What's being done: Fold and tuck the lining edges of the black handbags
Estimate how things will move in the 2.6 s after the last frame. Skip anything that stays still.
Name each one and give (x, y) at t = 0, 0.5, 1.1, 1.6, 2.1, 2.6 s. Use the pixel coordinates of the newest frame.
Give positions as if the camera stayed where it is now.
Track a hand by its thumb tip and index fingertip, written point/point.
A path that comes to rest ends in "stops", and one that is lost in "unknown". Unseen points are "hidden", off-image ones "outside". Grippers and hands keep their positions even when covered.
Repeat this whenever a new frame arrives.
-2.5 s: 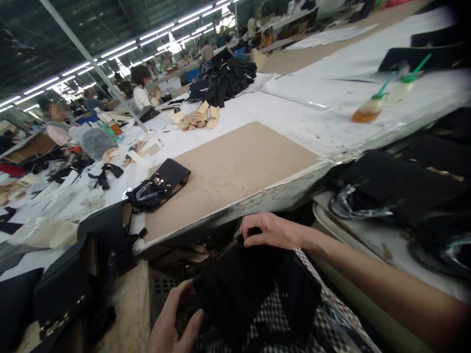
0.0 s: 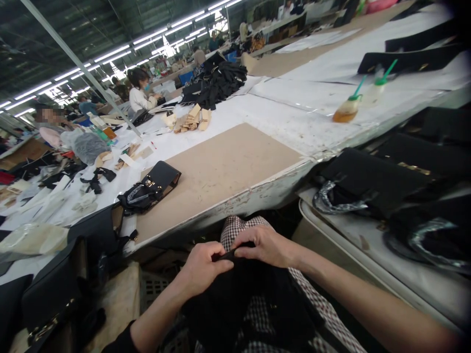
black handbag with fabric lining: (247, 299) (246, 297) (259, 290) (257, 299) (259, 295) (261, 294)
left hand: (231, 264)/(222, 268) (207, 278)/(205, 293) (233, 261)/(231, 264) (237, 262)/(234, 263) (238, 264)/(240, 261) (245, 264)/(247, 262)
right hand: (237, 253)/(232, 253) (237, 252)/(233, 253) (253, 249)/(253, 244) (250, 268)/(254, 267) (250, 249)/(258, 250) (251, 246)/(257, 247)

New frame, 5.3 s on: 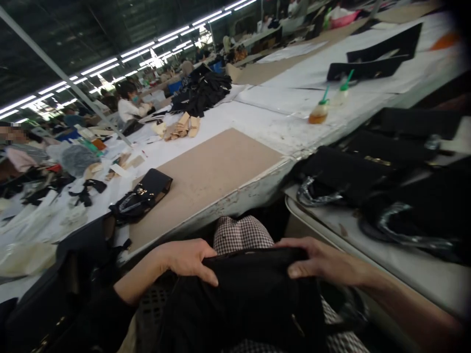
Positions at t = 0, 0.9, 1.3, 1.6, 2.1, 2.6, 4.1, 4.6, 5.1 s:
black handbag with fabric lining: (250, 299) (263, 285) (275, 292) (276, 299) (276, 297) (269, 291) (268, 300) stops
left hand: (218, 283)/(213, 278) (239, 263)/(248, 263) (249, 267)/(249, 271) (256, 274)/(253, 278) (259, 270)/(255, 273) (254, 269)/(254, 271) (256, 266)/(260, 268) (261, 270)/(259, 275) (257, 268)/(259, 271)
right hand: (297, 276)/(282, 261) (301, 267)/(288, 266) (305, 278)/(297, 257) (311, 277)/(299, 268) (311, 275)/(311, 276) (300, 263)/(292, 267) (299, 271)/(293, 269) (291, 269)/(294, 277) (293, 278)/(276, 274)

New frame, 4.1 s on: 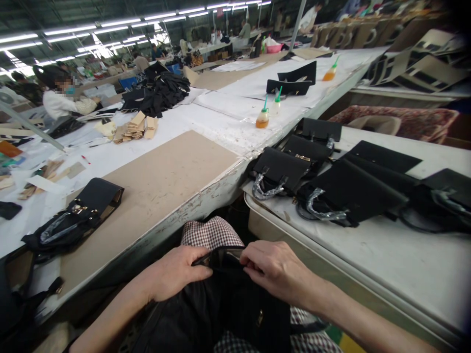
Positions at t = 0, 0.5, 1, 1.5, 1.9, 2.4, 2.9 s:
left hand: (211, 273)/(216, 272) (215, 276)/(215, 280) (211, 275)/(215, 276) (209, 273)/(212, 274) (206, 276)/(211, 276) (194, 282)/(211, 263) (207, 272)/(212, 280)
right hand: (251, 264)/(246, 264) (245, 264)/(248, 271) (245, 273)/(231, 274) (243, 266)/(242, 272) (241, 254)/(250, 253) (240, 262)/(225, 256) (239, 266)/(225, 254)

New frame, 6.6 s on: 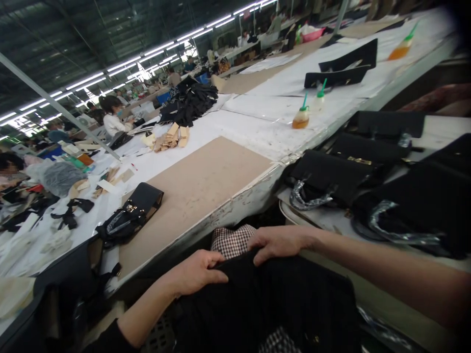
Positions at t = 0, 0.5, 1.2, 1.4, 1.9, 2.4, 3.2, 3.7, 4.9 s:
black handbag with fabric lining: (265, 302) (276, 310) (276, 322) (275, 312) (288, 308) (275, 298) (263, 309) (261, 319) (275, 336)
left hand: (229, 282)/(232, 276) (233, 279)/(222, 287) (211, 298)/(196, 312) (209, 301)/(200, 317) (256, 264)/(256, 249) (280, 270)/(277, 268) (266, 285)/(273, 287) (270, 285)/(273, 290) (257, 279)/(249, 289)
right hand: (257, 267)/(256, 268) (262, 266)/(271, 271) (282, 274)/(275, 278) (316, 293)/(305, 293) (319, 281)/(306, 284) (297, 268)/(290, 257) (283, 282)/(275, 279) (281, 290)/(276, 291) (297, 291)/(324, 312)

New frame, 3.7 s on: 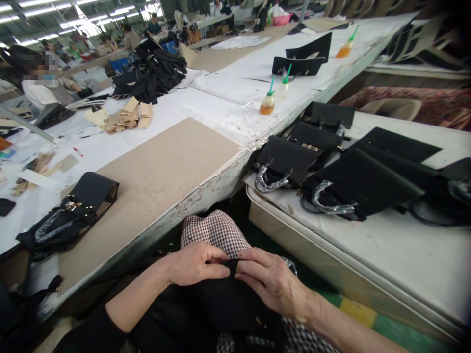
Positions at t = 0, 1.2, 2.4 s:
black handbag with fabric lining: (221, 309) (233, 324) (258, 269)
left hand: (231, 274)/(234, 275) (219, 271)/(211, 280) (195, 295)/(203, 263)
right hand: (242, 275)/(237, 276) (255, 276)/(276, 290) unknown

